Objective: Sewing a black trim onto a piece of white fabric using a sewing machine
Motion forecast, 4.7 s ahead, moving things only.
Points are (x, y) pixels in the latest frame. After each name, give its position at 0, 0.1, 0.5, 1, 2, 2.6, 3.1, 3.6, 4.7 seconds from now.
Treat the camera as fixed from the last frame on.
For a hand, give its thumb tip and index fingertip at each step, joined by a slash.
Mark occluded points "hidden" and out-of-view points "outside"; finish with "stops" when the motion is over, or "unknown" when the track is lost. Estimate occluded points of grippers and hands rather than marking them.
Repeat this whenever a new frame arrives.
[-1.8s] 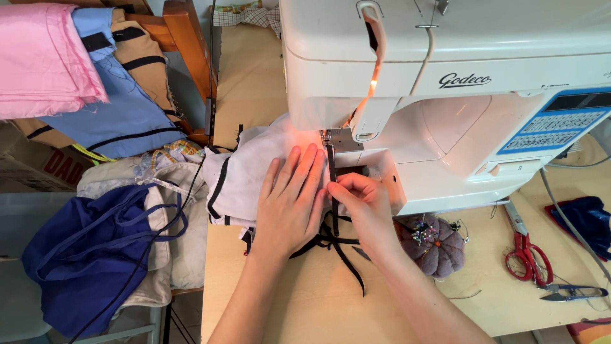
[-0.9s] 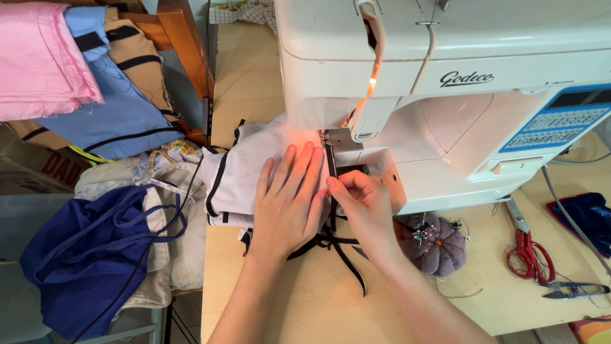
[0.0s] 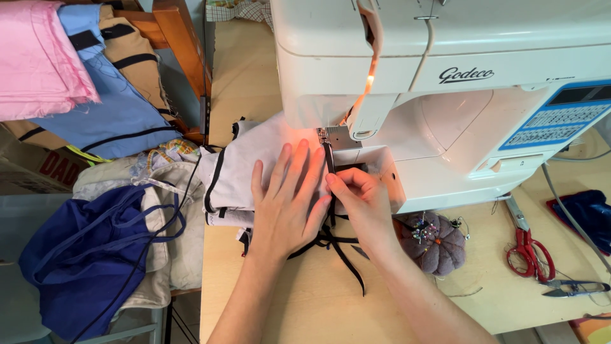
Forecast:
left hand: (329, 195)/(322, 152) (330, 198)/(321, 155) (326, 192)/(323, 151) (330, 198)/(318, 153) (324, 193)/(320, 152) (323, 190)/(319, 149) (317, 188)/(309, 145) (291, 205)/(296, 185) (252, 172)/(218, 154)
right hand: (326, 176)/(326, 187) (325, 176)/(324, 188) (328, 175)/(329, 188) (325, 176)/(327, 191) (325, 179)/(328, 197) (324, 179)/(327, 197) (330, 174)/(333, 192) (330, 176)/(332, 191) (331, 177)/(340, 192)

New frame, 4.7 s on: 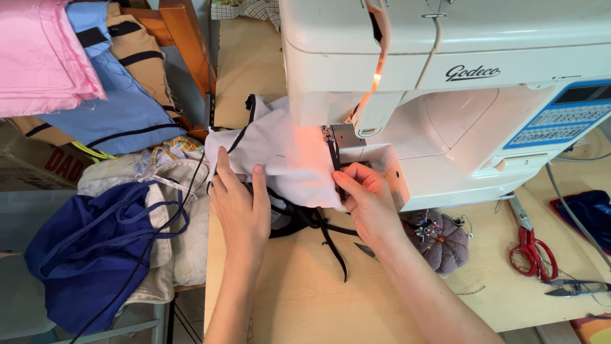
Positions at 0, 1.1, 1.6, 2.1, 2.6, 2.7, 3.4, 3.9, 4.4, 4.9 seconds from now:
left hand: (256, 168)/(222, 150) (304, 190)/(249, 152) (242, 178)/(244, 155) (271, 181)/(257, 156) (300, 187)/(284, 159) (296, 184)/(276, 156) (311, 189)/(281, 152) (305, 188)/(281, 160) (303, 190)/(279, 156) (279, 179)/(260, 155)
right hand: (334, 174)/(343, 188) (338, 172)/(346, 184) (336, 174)/(340, 188) (342, 169)/(343, 184) (342, 163)/(339, 181) (341, 163)/(340, 181) (333, 169)/(338, 185) (334, 173)/(339, 185) (333, 179)/(343, 185) (330, 178)/(332, 167)

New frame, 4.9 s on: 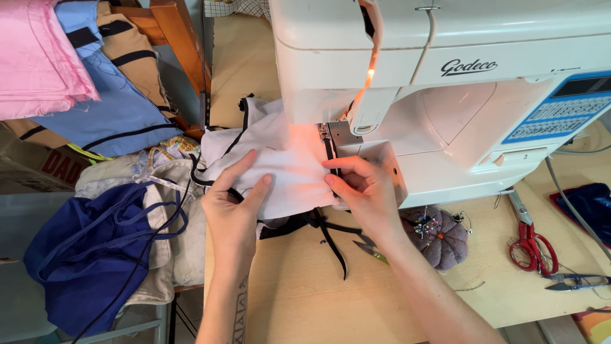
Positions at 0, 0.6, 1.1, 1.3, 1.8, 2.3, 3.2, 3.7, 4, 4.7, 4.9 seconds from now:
left hand: (273, 181)/(254, 157) (272, 182)/(249, 153) (271, 181)/(242, 149) (269, 181)/(234, 147) (267, 181)/(227, 147) (267, 179)/(226, 145) (257, 202)/(246, 160) (272, 195)/(250, 155) (294, 197)/(288, 169) (280, 179)/(290, 209) (273, 177)/(283, 212)
right hand: (326, 179)/(327, 168) (325, 180)/(325, 161) (327, 181)/(327, 162) (326, 181)/(326, 163) (324, 179)/(327, 168) (327, 170)/(335, 168) (328, 163)/(342, 166) (326, 165)/(336, 160) (328, 165)/(337, 163) (336, 172)/(343, 174) (339, 171)/(345, 173)

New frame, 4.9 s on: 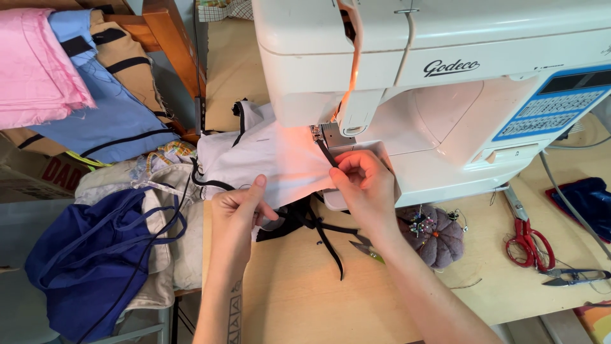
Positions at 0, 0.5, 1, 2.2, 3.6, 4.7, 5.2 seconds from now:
left hand: (266, 178)/(276, 213) (273, 185)/(275, 215) (276, 193)/(271, 223) (320, 175)/(315, 172) (320, 175)/(310, 169) (322, 176)/(311, 163) (326, 177)/(315, 184)
right hand: (332, 170)/(338, 172) (328, 170)/(336, 174) (331, 172)/(338, 173) (325, 174)/(331, 177) (328, 169)/(322, 169) (324, 175)/(327, 170) (329, 176)/(338, 169)

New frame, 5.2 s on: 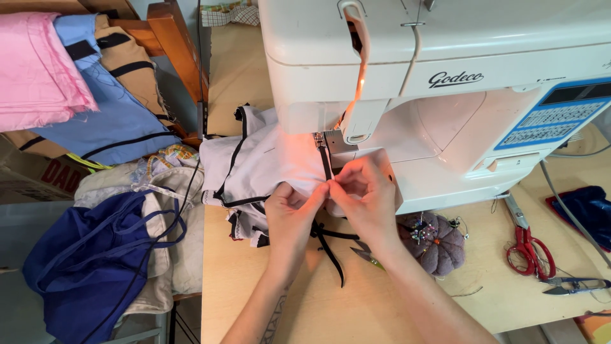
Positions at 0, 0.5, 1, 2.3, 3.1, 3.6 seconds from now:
black trim strip: (327, 165) (324, 164) (325, 164) (325, 157) (323, 151) (322, 150)
left hand: (327, 183)/(317, 191) (314, 156)/(306, 127) (308, 158)/(303, 124) (302, 142)/(300, 140) (303, 152)/(301, 143) (308, 154)/(310, 135)
right hand: (330, 183)/(339, 176) (331, 182)/(344, 183) (329, 184)/(343, 188) (327, 167)/(342, 175) (326, 159)/(339, 167) (325, 153)/(339, 164)

